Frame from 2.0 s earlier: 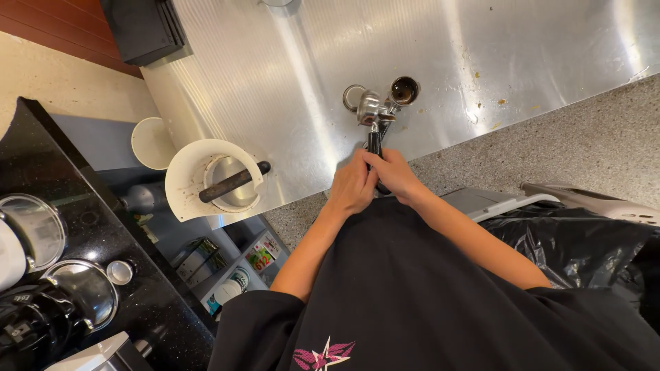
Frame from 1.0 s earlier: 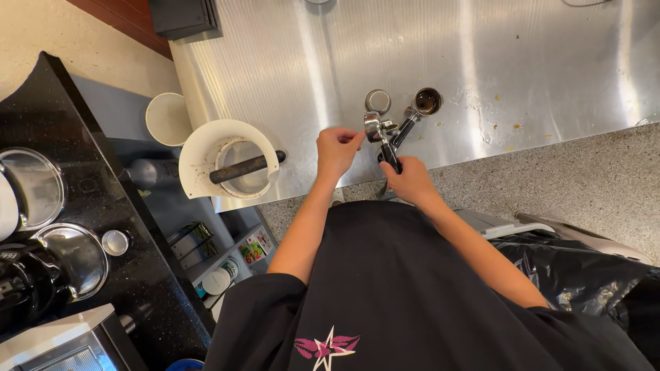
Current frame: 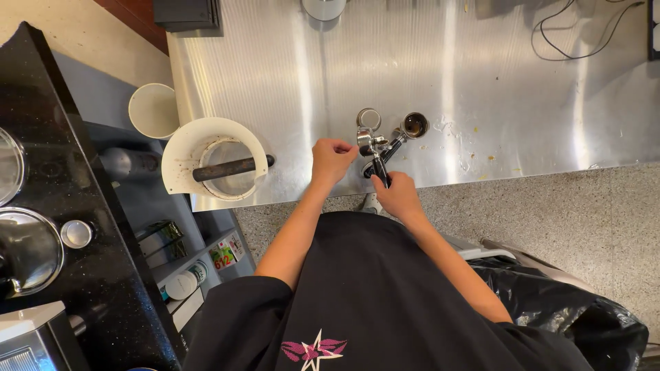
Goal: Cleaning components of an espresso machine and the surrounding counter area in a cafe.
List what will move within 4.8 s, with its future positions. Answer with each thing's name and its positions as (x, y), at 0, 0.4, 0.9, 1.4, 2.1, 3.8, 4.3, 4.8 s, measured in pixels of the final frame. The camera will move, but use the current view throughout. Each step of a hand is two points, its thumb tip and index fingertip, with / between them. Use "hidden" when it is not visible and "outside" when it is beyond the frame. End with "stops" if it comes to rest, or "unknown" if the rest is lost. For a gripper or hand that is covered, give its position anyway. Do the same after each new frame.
black-handled portafilter: (374, 157) (362, 157) (355, 156) (382, 134) (321, 142) (365, 227) stops
steel filter basket: (360, 142) (347, 145) (340, 147) (317, 153) (291, 166) stops
left hand: (358, 148)/(353, 152) (347, 150)/(340, 156) (337, 152)/(335, 158) (316, 160)/(315, 164) (324, 173)/(325, 177) (299, 192)/(277, 151) (257, 254)/(244, 193) outside
right hand: (373, 178)/(382, 190) (363, 178)/(373, 186) (357, 179)/(371, 184) (374, 155)/(385, 165) (326, 157)/(317, 166) (616, 64)/outside (628, 93)/(644, 31) unknown

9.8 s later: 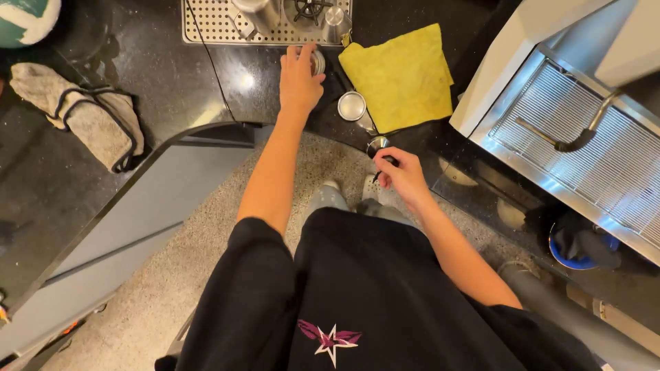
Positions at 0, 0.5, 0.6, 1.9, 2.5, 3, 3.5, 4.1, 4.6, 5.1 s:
black-handled coffee tamper: (382, 153) (326, 132) (323, 131) (386, 218) outside outside outside outside outside outside
round silver coffee distributor: (313, 63) (301, 86) (300, 86) (348, 180) (462, 343) outside outside outside outside outside
black rubber tamping mat: (321, 85) (308, 76) (309, 77) (364, 177) (464, 353) outside outside outside outside outside
left hand: (320, 80)/(314, 48) (317, 114)/(303, 56) (319, 113)/(306, 52) (366, 181)/(363, 155) (485, 352)/(481, 344) outside outside outside outside outside
right hand: (378, 161)/(375, 161) (328, 147)/(325, 149) (323, 145)/(320, 146) (371, 237)/(369, 235) outside outside outside outside outside outside

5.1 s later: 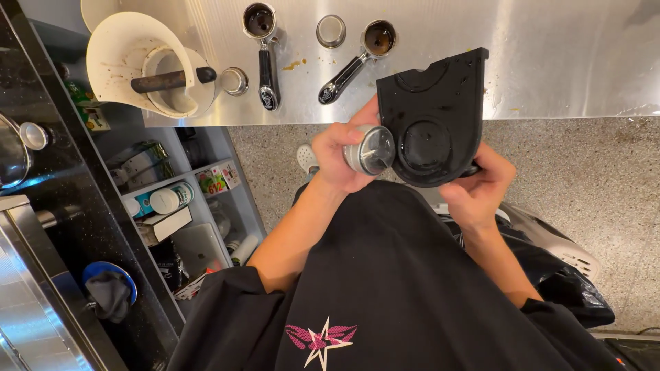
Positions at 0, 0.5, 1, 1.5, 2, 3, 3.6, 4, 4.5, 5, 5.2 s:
black-handled coffee tamper: (472, 168) (461, 151) (452, 137) (474, 102) (483, 103) (452, 62) (438, 69) stops
round silver coffee distributor: (370, 149) (360, 146) (376, 124) (391, 121) (430, 77) (417, 77) stops
black rubber tamping mat: (432, 118) (430, 107) (414, 97) (427, 90) (440, 61) (430, 60) stops
left hand: (355, 131)/(407, 83) (341, 126)/(400, 93) (365, 107)/(388, 77) (387, 97)/(408, 74) (447, 79)/(423, 46) (385, 133)/(378, 127) (284, 188)/(287, 186) (237, 228)/(240, 225) (209, 187)/(213, 186) (176, 210)/(159, 228) (207, 246)/(205, 260)
right hand: (443, 179)/(448, 149) (455, 151)/(448, 146) (424, 133)/(427, 115) (442, 123)/(444, 116) (472, 106)/(469, 101) (449, 58)/(466, 50) (293, 175)/(296, 178) (230, 220)/(237, 221) (196, 183)/(203, 186) (181, 191)/(188, 192) (170, 228)/(177, 226)

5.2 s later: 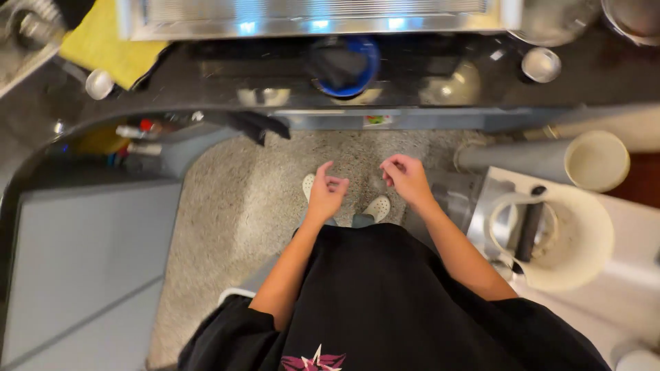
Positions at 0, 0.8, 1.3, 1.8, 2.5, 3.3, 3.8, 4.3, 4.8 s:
black-handled portafilter: (511, 318) (511, 318) (511, 318) (511, 318) (511, 318) (466, 344) outside outside outside
shiny blind filter basket: (99, 85) (99, 85) (104, 77) (235, 114) (466, 282) outside outside outside outside
left hand: (350, 183)/(331, 163) (220, 131)/(224, 127) (130, 85)/(108, 75) (236, 126)/(233, 126) (461, 278)/(460, 275) (498, 362)/outside outside outside outside
right hand: (387, 165)/(384, 170) (250, 141)/(251, 137) (264, 135)/(268, 133) (301, 157)/(302, 154) (478, 313)/(483, 324) (439, 314)/(438, 314) (326, 358)/(318, 364) outside outside

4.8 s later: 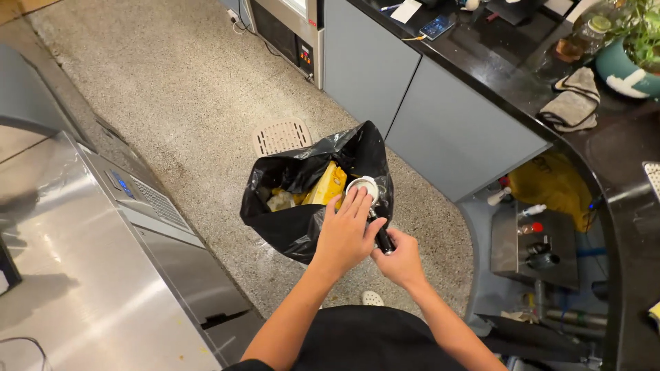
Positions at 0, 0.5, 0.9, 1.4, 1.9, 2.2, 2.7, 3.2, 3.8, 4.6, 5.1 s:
black-handled portafilter: (373, 213) (371, 222) (375, 222) (375, 221) (379, 224) (376, 222) (362, 217) (354, 217) (348, 212) (546, 339) outside
shiny blind filter basket: (362, 191) (360, 200) (363, 200) (361, 199) (366, 201) (362, 200) (345, 195) (337, 197) (339, 189) (579, 322) outside
left hand: (380, 221)/(366, 195) (372, 233)/(362, 204) (369, 236)/(363, 208) (370, 234)/(363, 208) (376, 235)/(367, 209) (372, 233)/(365, 210) (353, 221)/(349, 212) (331, 219)/(327, 209) (331, 242)/(329, 237) outside outside
right hand: (372, 249)/(379, 242) (361, 256)/(367, 255) (369, 261)/(372, 253) (374, 260)/(377, 253) (376, 261)/(381, 255) (374, 260)/(379, 253) (365, 253)/(369, 246) (359, 253)/(364, 248) (348, 245)/(352, 240) outside/(523, 361) outside

